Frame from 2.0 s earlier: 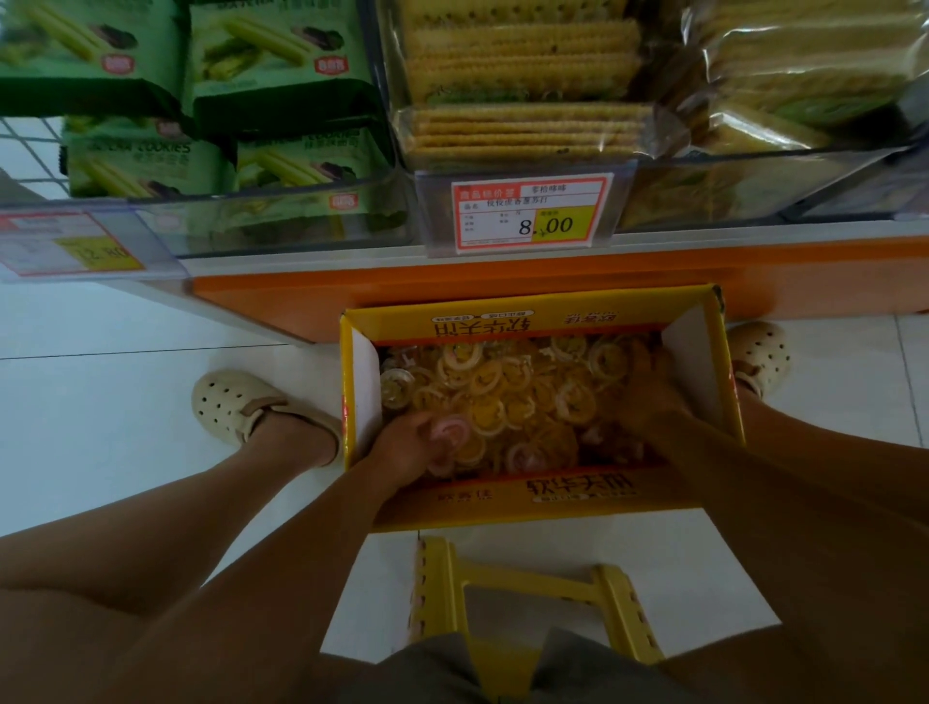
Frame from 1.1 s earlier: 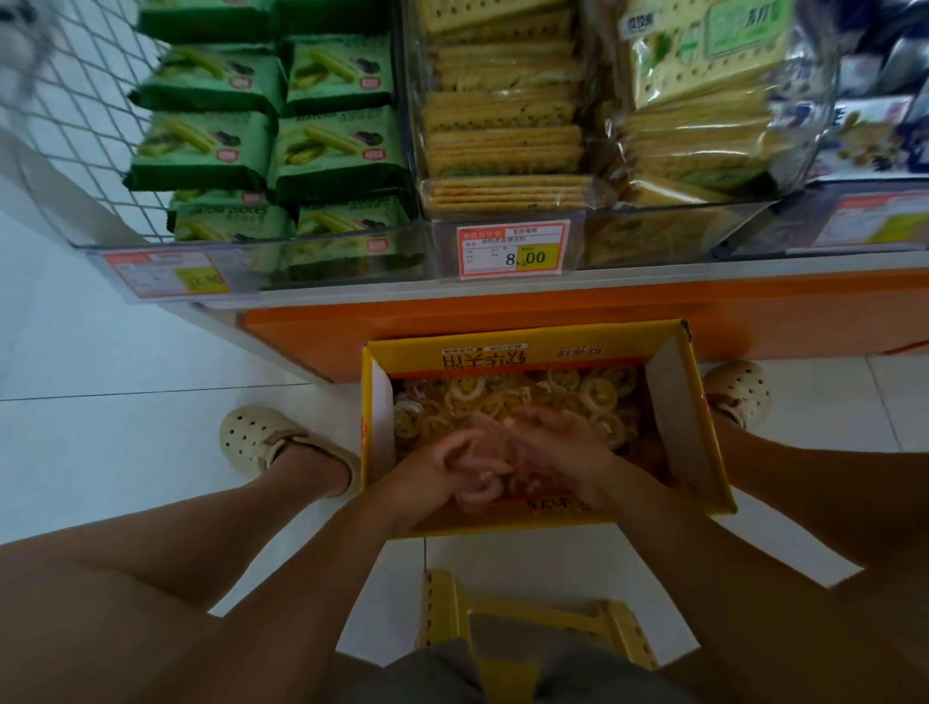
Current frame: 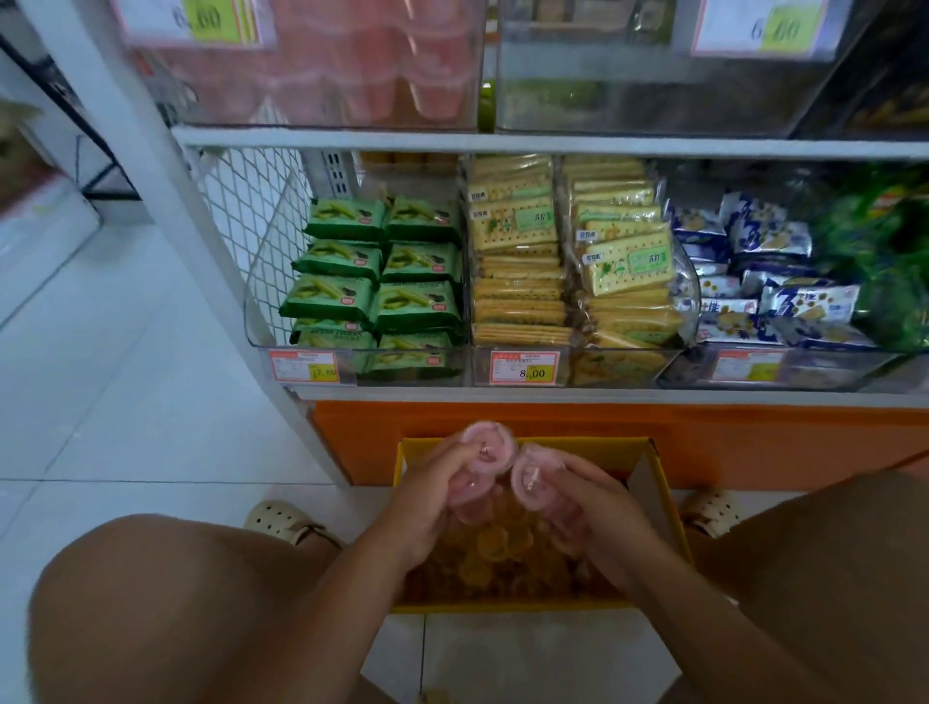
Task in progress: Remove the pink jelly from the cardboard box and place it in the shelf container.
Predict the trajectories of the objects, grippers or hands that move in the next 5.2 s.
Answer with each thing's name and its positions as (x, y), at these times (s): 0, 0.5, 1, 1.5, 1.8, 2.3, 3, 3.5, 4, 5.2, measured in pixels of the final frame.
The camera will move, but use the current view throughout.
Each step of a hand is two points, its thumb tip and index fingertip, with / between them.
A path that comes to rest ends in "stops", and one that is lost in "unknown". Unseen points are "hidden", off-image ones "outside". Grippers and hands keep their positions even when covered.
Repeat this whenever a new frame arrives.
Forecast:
bunch of pink jelly cups: (479, 464) (359, 114) outside outside outside outside outside outside outside outside
bunch of pink jelly cups: (541, 483) (473, 155) outside outside outside outside outside outside hidden hidden
left hand: (482, 450)/(497, 445) (368, 73)/(366, 57) outside outside outside outside outside outside outside outside
right hand: (539, 469)/(526, 452) (471, 135)/(478, 134) outside outside outside outside outside outside outside outside

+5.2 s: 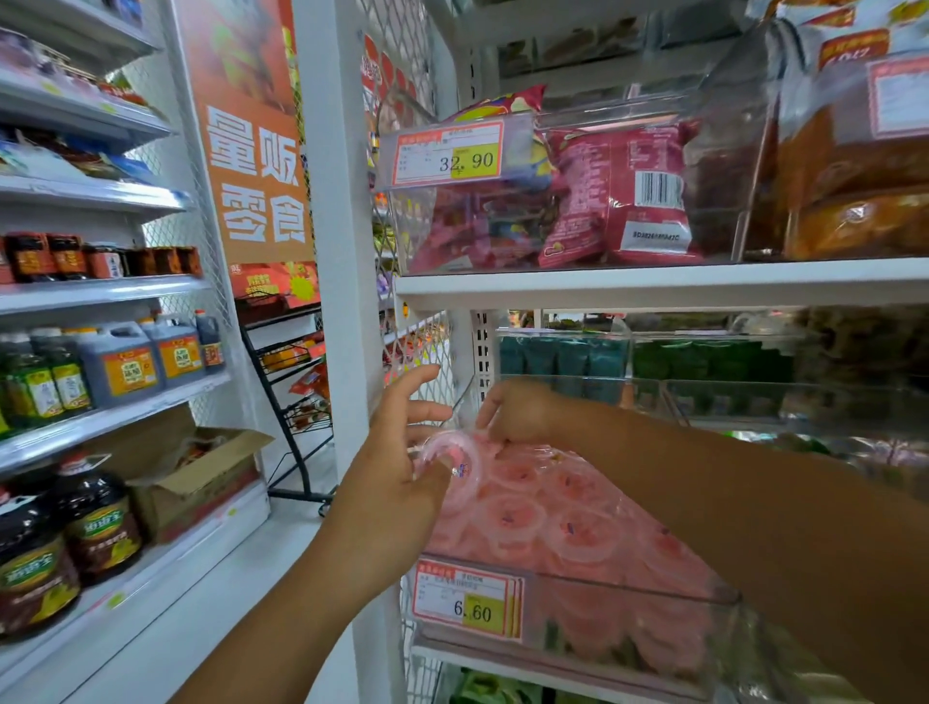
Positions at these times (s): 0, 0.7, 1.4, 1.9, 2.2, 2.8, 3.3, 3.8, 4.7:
bunch of pink jelly cups: (450, 467) (503, 472) hidden hidden hidden hidden hidden hidden hidden
left hand: (447, 449)/(447, 368) (504, 454)/(499, 466) outside outside outside outside outside outside outside
right hand: (492, 433)/(477, 426) (553, 442)/(550, 436) outside outside outside outside outside outside outside

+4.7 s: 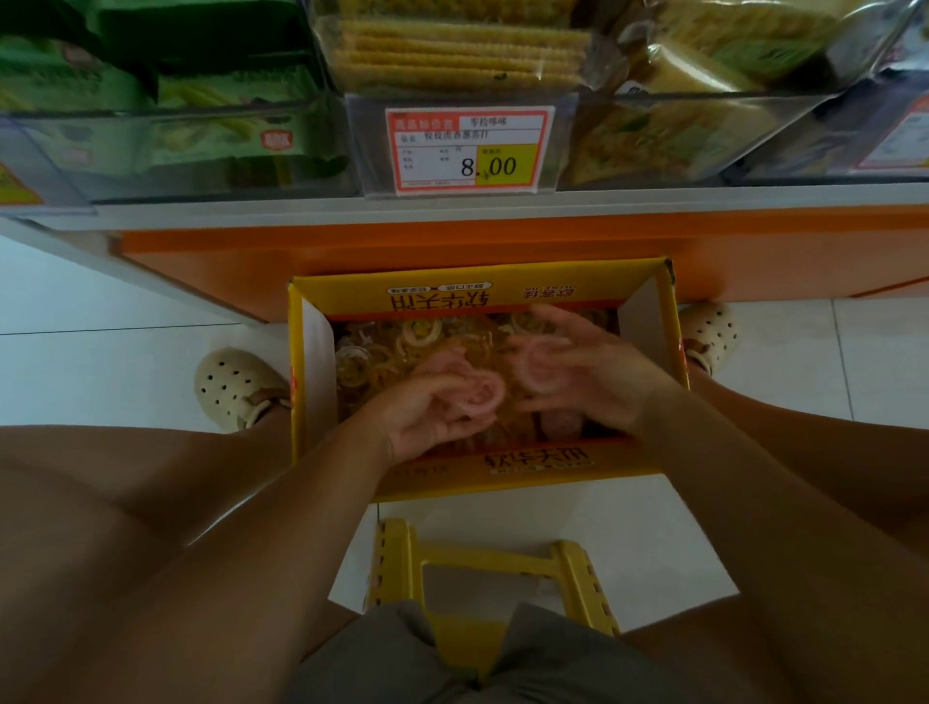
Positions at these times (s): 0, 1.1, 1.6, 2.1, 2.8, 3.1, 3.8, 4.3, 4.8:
bunch of pink jelly cups: (472, 393) (454, 397) (273, 384) hidden hidden hidden hidden hidden hidden
bunch of pink jelly cups: (540, 364) (548, 409) (526, 366) hidden hidden hidden hidden hidden hidden
left hand: (479, 387)/(477, 352) (489, 347)/(498, 386) (408, 202)/(413, 265) unknown
right hand: (529, 360)/(524, 314) (508, 385)/(491, 348) (408, 254)/(427, 238) unknown

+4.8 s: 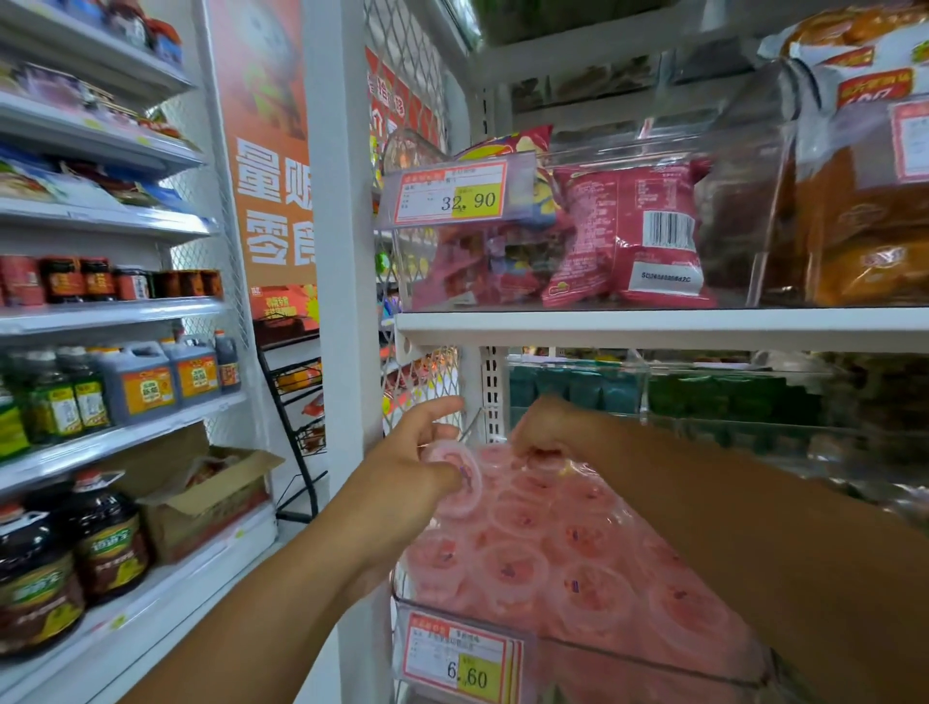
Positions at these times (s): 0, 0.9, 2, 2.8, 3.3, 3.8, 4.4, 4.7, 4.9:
bunch of pink jelly cups: (454, 479) (511, 484) hidden hidden hidden hidden hidden hidden hidden
left hand: (460, 469)/(473, 393) (506, 474)/(496, 492) outside outside outside outside outside outside outside
right hand: (519, 459)/(523, 458) (564, 463)/(559, 453) outside outside outside outside outside outside outside

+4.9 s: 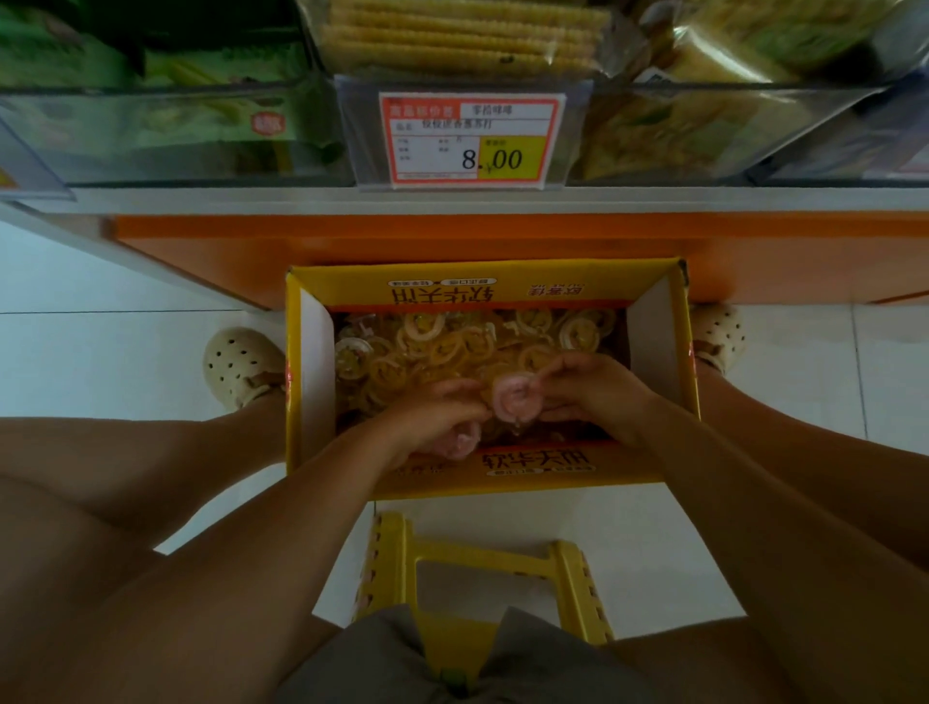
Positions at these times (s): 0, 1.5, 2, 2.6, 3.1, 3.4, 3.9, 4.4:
pink jelly cup: (456, 438) (414, 447) (404, 454) (401, 457) (398, 457) (401, 457) (429, 447) (395, 423)
pink jelly cup: (517, 396) (449, 405) (436, 411) (432, 412) (430, 411) (434, 414) (465, 406) (439, 367)
pink jelly cup: hidden hidden hidden hidden hidden hidden (541, 397) (559, 345)
left hand: (493, 411)/(491, 388) (453, 395)/(449, 393) (439, 399)/(435, 395) (431, 401)/(427, 393) (430, 399)/(428, 396) (435, 399)/(432, 395) (470, 391)/(466, 395) (442, 349)/(468, 346)
right hand: (529, 388)/(533, 384) (556, 379)/(559, 379) (509, 441)/(515, 415) (518, 414)/(527, 410) (517, 436)/(514, 428) (499, 444)/(500, 418) (555, 384)/(536, 374) (552, 360)/(537, 309)

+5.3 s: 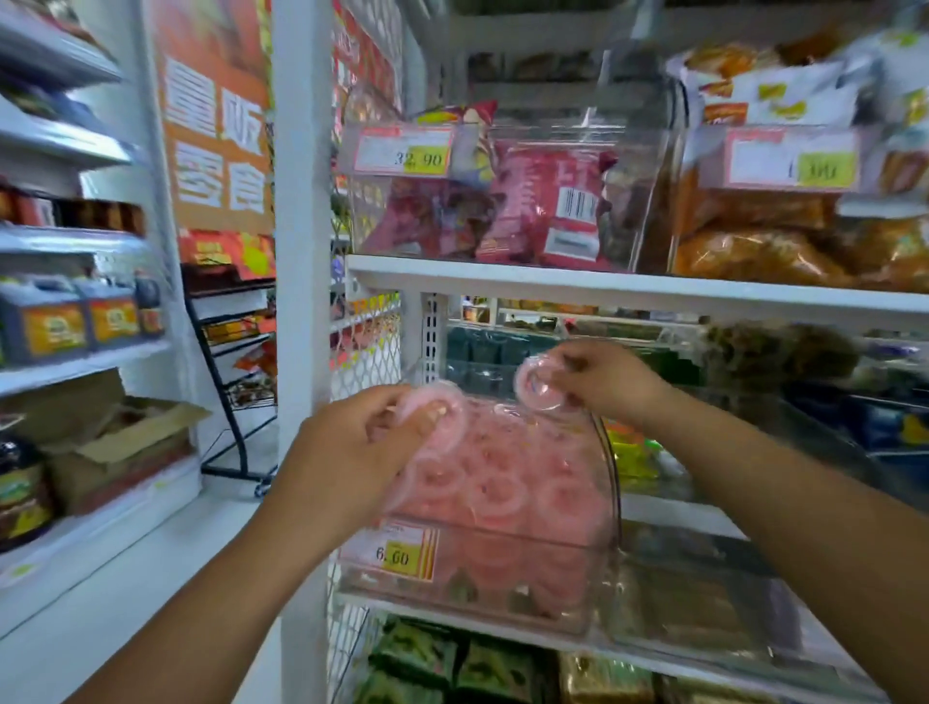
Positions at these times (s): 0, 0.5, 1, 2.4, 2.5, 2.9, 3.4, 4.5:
pink jelly cup: (395, 486) (400, 455) (450, 417) hidden hidden hidden hidden hidden
pink jelly cup: (433, 417) (432, 402) (495, 385) (460, 360) (452, 366) (435, 387) hidden hidden
pink jelly cup: (541, 382) (520, 414) hidden hidden hidden hidden hidden hidden
left hand: (441, 405)/(438, 403) (440, 387)/(431, 401) (492, 358)/(473, 391) (443, 422)/(453, 385) (440, 440)/(455, 422) (443, 451)/(465, 429) (474, 495)/(494, 463) outside
right hand: (542, 375)/(543, 384) (511, 409)/(515, 410) (503, 374)/(492, 370) (478, 357)/(477, 355) (471, 365)/(470, 365) (435, 382)/(447, 389) (525, 379)/(517, 379) outside

